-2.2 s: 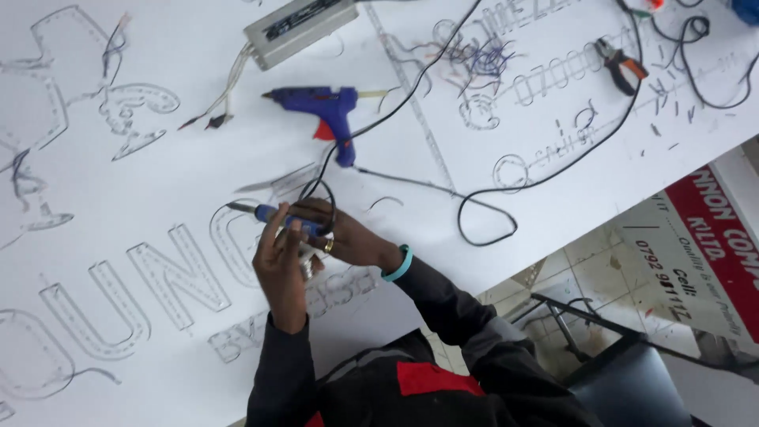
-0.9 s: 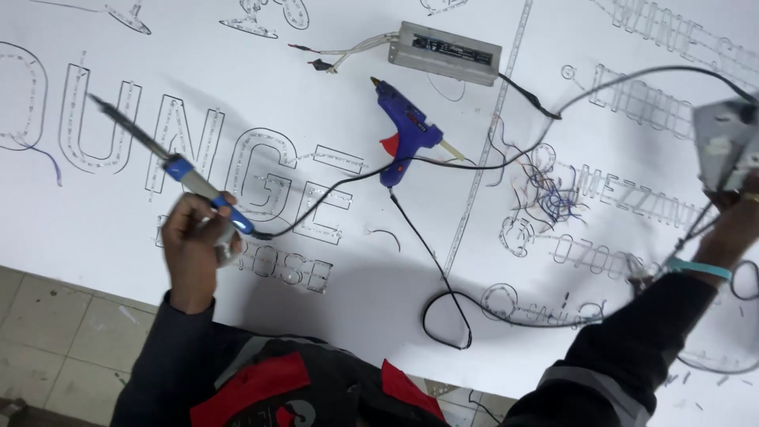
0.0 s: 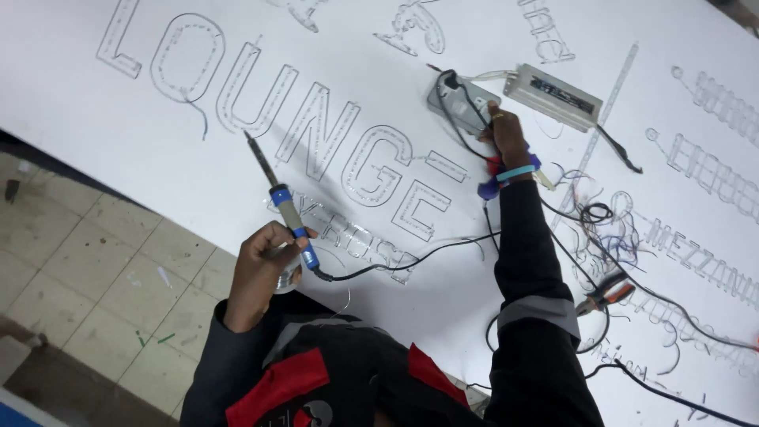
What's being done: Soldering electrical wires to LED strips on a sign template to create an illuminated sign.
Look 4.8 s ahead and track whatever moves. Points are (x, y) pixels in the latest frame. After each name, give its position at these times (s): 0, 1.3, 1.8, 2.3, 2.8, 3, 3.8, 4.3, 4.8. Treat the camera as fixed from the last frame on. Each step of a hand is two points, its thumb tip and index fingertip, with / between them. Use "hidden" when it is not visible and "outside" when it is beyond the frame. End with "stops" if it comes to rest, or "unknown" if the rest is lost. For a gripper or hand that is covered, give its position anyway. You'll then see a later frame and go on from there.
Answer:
blue and grey soldering iron: (283, 202) (256, 153) (269, 145) (277, 131) (263, 144) (231, 126) (220, 104) (218, 118) (208, 121)
small spool of solder wire: (286, 278) hidden hidden (215, 179) (192, 181) (189, 180) (180, 174) (175, 171) hidden
grey power socket box: (463, 104) (450, 113) (450, 113) (450, 113) (450, 113) (450, 113) hidden hidden hidden
left hand: (307, 237)/(296, 248) (262, 185)/(253, 186) (262, 191)/(237, 185) (237, 147)/(218, 145) (181, 168)/(198, 162) (164, 136)/(166, 149) (172, 152)/(162, 157) (175, 167)/(156, 162) (179, 155)/(162, 156)
right hand: (487, 102)/(486, 115) (246, 196)/(259, 170) (246, 182)/(256, 169) (250, 159)/(259, 160) (241, 164)/(244, 171) (208, 143)/(215, 152) (186, 123)/(215, 121) (187, 145)/(214, 143) (174, 144)/(203, 141)

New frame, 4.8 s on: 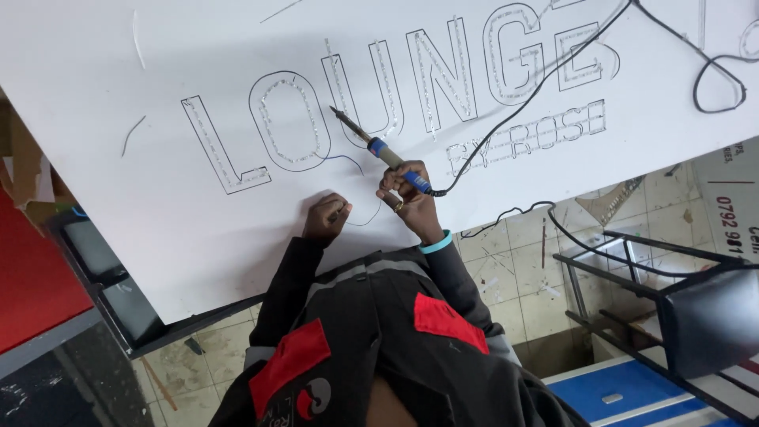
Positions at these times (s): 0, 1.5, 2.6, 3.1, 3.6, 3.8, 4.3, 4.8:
blue and grey soldering iron: (382, 151) (375, 158) (372, 162) (390, 159) (435, 144) (441, 146) (455, 142) (445, 148)
small spool of solder wire: hidden hidden hidden (332, 213) (327, 215) (325, 223) (316, 230) hidden
left hand: (350, 203)/(340, 216) (375, 193)/(376, 192) (368, 197)/(369, 195) (329, 180)/(330, 180) (218, 193)/(220, 195) (200, 201)/(202, 203) (294, 213)/(292, 216) (355, 228)/(348, 225)
right hand: (377, 192)/(397, 168) (376, 188)/(389, 171) (370, 191)/(384, 178) (405, 170)/(410, 172) (475, 153)/(457, 139) (483, 158)/(455, 140) (495, 158)/(472, 138) (486, 162)/(461, 142)

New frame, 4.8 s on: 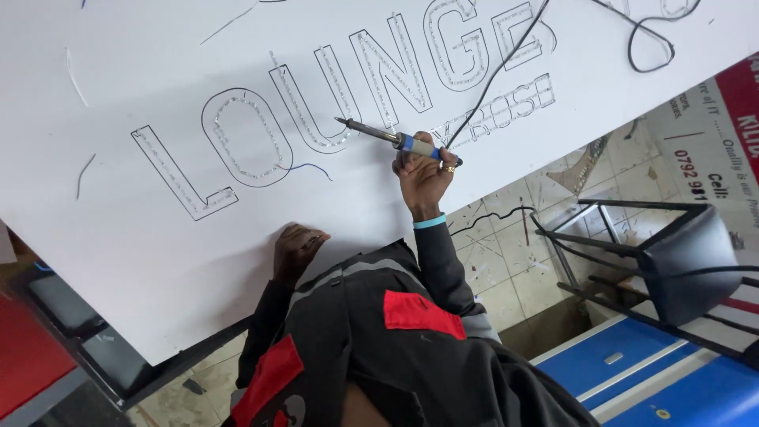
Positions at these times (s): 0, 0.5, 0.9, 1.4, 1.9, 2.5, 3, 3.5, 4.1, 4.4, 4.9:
blue and grey soldering iron: (403, 142) (388, 158) (384, 163) (409, 164) (400, 165) (401, 154) (394, 154) stops
left hand: (330, 236)/(323, 234) (332, 229)/(323, 228) (307, 220)/(311, 232) (306, 221)/(306, 233) (307, 217)/(306, 227) (306, 215)/(310, 225) stops
right hand: (445, 149)/(417, 134) (431, 151)/(402, 144) (422, 147)/(393, 147) (441, 139)/(415, 151) (425, 141)/(406, 154) (427, 146)/(410, 147) (418, 147)/(403, 146) (412, 148)/(398, 146) stops

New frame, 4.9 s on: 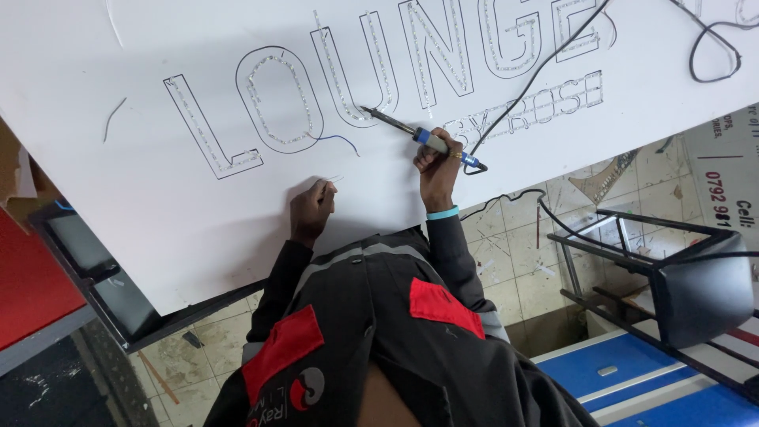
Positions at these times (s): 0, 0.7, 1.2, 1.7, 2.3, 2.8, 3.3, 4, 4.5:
blue and grey soldering iron: (423, 136) (364, 127) (285, 77) (274, 93) (252, 80) (339, 117) (385, 127) (435, 116) (423, 123)
left hand: (330, 183)/(334, 196) (210, 155)/(213, 154) (185, 123)/(185, 126) (183, 130)/(183, 125) (189, 128)/(190, 132) (209, 148)/(206, 145) (195, 149)/(198, 149) (356, 149)/(353, 151) (329, 136)/(325, 144)
right hand: (448, 136)/(433, 131) (372, 121)/(372, 118) (285, 71)/(286, 68) (264, 84)/(269, 80) (243, 74)/(251, 70) (338, 110)/(342, 110) (388, 115)/(389, 118) (448, 111)/(445, 109) (437, 115)/(434, 112)

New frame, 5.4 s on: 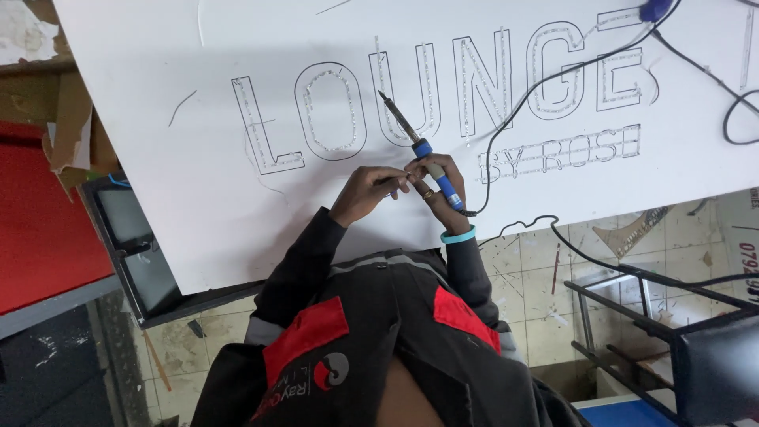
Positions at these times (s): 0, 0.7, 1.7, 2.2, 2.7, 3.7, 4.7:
blue and grey soldering iron: (425, 152) (409, 161) (353, 153) (383, 130) (401, 140) (411, 151) (405, 157)
short thin blue wire: (406, 177) (391, 176) hidden hidden hidden hidden (295, 148)
left hand: (400, 178)/(412, 176) (394, 176)/(388, 171) (345, 187)/(351, 182) (257, 143)/(248, 139) (294, 162)/(300, 156) (312, 150)/(312, 150) (305, 184)/(286, 171)
right hand: (407, 177)/(420, 161) (392, 174)/(401, 172) (341, 173)/(351, 164) (378, 141)/(383, 135) (400, 148)/(404, 145) (423, 145)/(415, 143) (415, 151)/(406, 150)

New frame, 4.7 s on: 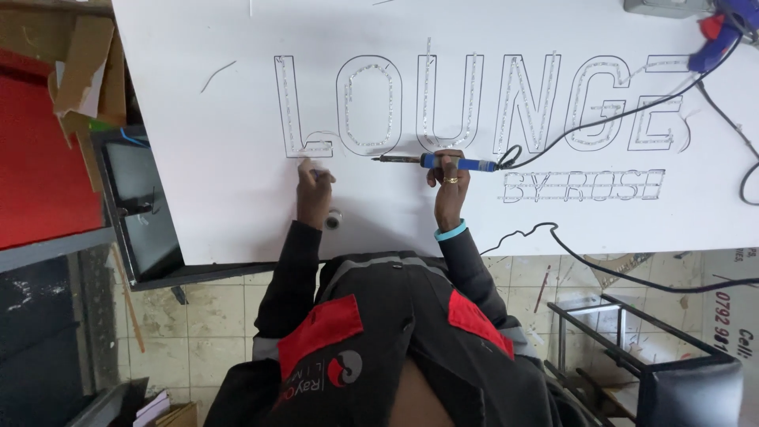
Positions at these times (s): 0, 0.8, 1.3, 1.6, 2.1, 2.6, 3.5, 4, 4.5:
blue and grey soldering iron: (434, 161) (419, 148) (410, 143) (407, 144) (409, 144) (406, 145) stops
left hand: (325, 170)/(307, 153) (335, 165)/(334, 166) (341, 163)/(340, 161) (341, 162)/(341, 161) (343, 161)/(342, 160) (344, 160)/(342, 158) (343, 157)/(340, 154) (337, 156)/(336, 151) (336, 154)/(333, 149)
right hand: (446, 158)/(436, 155) (429, 142)/(417, 145) (421, 132)/(410, 137) (417, 133)/(407, 137) (420, 134)/(408, 138) (419, 137)/(407, 138) (418, 141)/(406, 139) stops

